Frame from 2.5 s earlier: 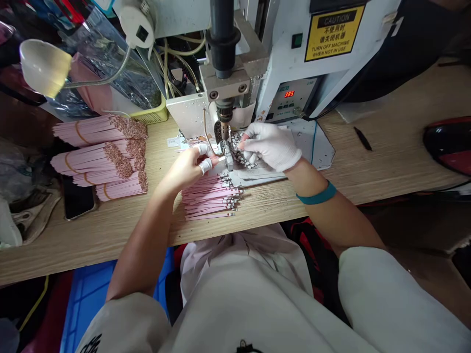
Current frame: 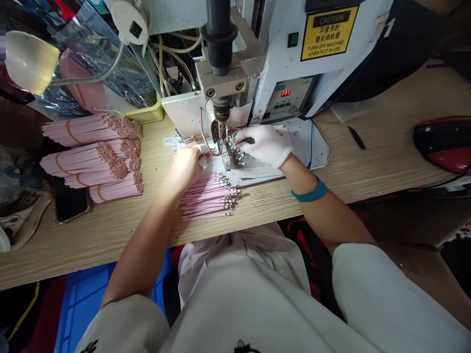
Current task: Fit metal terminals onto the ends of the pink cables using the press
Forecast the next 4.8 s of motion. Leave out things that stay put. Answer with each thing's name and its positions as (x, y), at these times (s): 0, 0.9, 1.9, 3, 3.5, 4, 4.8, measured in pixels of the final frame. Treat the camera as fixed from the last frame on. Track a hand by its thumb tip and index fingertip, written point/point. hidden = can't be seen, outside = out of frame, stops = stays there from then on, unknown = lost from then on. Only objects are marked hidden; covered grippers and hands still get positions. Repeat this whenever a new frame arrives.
left hand: (209, 158)/(208, 160) (211, 159)/(209, 164) (215, 160)/(209, 164) (220, 160)/(219, 160) (219, 159)/(218, 161) (208, 167)/(210, 165) (220, 160)/(213, 165)
right hand: (241, 144)/(236, 145) (232, 145)/(233, 143) (230, 151)/(229, 146) (228, 152)/(229, 144) (228, 151)/(231, 143) (241, 157)/(238, 159) (223, 149)/(230, 150)

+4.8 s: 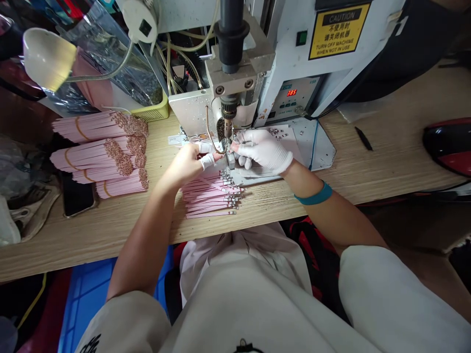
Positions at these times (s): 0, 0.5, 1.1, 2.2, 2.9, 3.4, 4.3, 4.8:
left hand: (225, 158)/(218, 163) (228, 159)/(221, 161) (225, 157)/(221, 158) (214, 154)/(215, 158) (225, 159)/(220, 161) (225, 158)/(217, 162) (223, 158)/(221, 159) (210, 171)/(214, 171)
right hand: (228, 148)/(235, 148) (230, 149)/(233, 144) (233, 150)/(235, 143) (245, 154)/(242, 157) (235, 152)/(232, 149) (233, 153)/(236, 145) (233, 154)/(235, 144) (258, 141)/(253, 142)

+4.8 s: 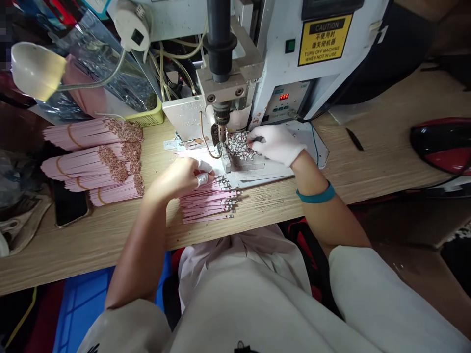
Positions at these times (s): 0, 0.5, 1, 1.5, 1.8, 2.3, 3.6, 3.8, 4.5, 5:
left hand: (206, 175)/(210, 175) (206, 158)/(209, 158) (212, 157)/(213, 159) (217, 161)/(214, 170) (218, 162)/(217, 166) (215, 163)/(216, 163) (221, 164)/(212, 169) (221, 163)/(217, 164) (215, 163)/(213, 165) (216, 163)/(218, 163)
right hand: (253, 144)/(248, 145) (245, 151)/(241, 151) (231, 151)/(230, 148) (225, 155)/(228, 149) (225, 155)/(228, 149) (226, 155)/(229, 148) (227, 155)/(233, 162) (228, 153)/(233, 158) stops

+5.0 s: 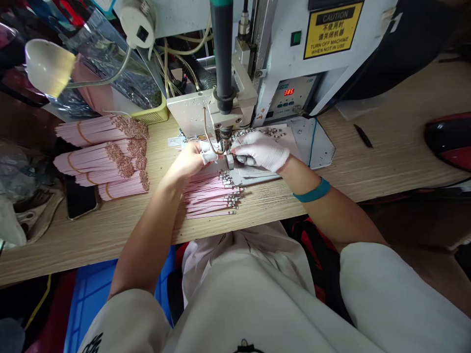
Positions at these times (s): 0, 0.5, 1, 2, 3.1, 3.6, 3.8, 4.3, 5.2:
pink cable: (220, 154) (219, 155) (213, 176) hidden hidden hidden hidden hidden hidden
pink cable: hidden hidden hidden hidden (219, 156) (220, 155) (221, 155) (214, 170) hidden
left hand: (219, 159)/(221, 159) (222, 159)/(219, 159) (215, 172)/(214, 173) (203, 153)/(210, 152) (219, 158)/(216, 162) (218, 158)/(218, 161) (220, 158)/(219, 160) (215, 171)/(215, 170) (223, 159)/(218, 160)
right hand: (232, 151)/(235, 154) (231, 150)/(236, 154) (252, 143)/(254, 145) (245, 142)/(240, 139) (232, 151)/(232, 145) (231, 152)/(233, 143) (232, 152)/(233, 144) (253, 140)/(252, 138) (231, 151)/(231, 147)

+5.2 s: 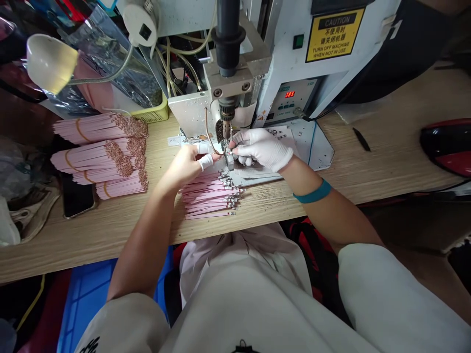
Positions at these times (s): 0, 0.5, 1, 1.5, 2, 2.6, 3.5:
left hand: (224, 159)/(218, 161) (227, 159)/(223, 161) (224, 159)/(219, 161) (223, 160)/(218, 161) (213, 162)/(213, 163) (222, 159)/(217, 162) (220, 159)/(219, 159)
right hand: (232, 152)/(232, 147) (231, 152)/(232, 146) (230, 152)/(234, 145) (236, 147)/(237, 141) (253, 148)/(252, 147) (232, 152)/(233, 146) (230, 153)/(234, 145)

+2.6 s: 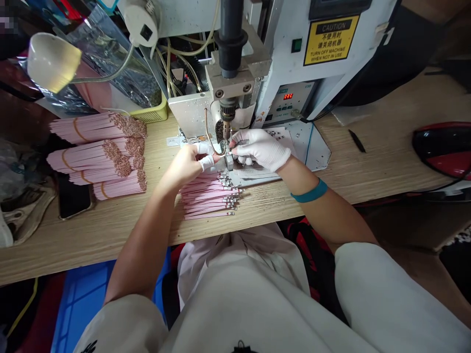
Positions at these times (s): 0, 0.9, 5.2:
bunch of pink cables with metal terminals: (208, 195) (208, 195) (218, 252)
left hand: (221, 159)/(216, 162) (219, 159)/(218, 159) (226, 273)/(220, 247)
right hand: (231, 152)/(233, 147) (230, 154)/(233, 146) (220, 231)/(209, 219)

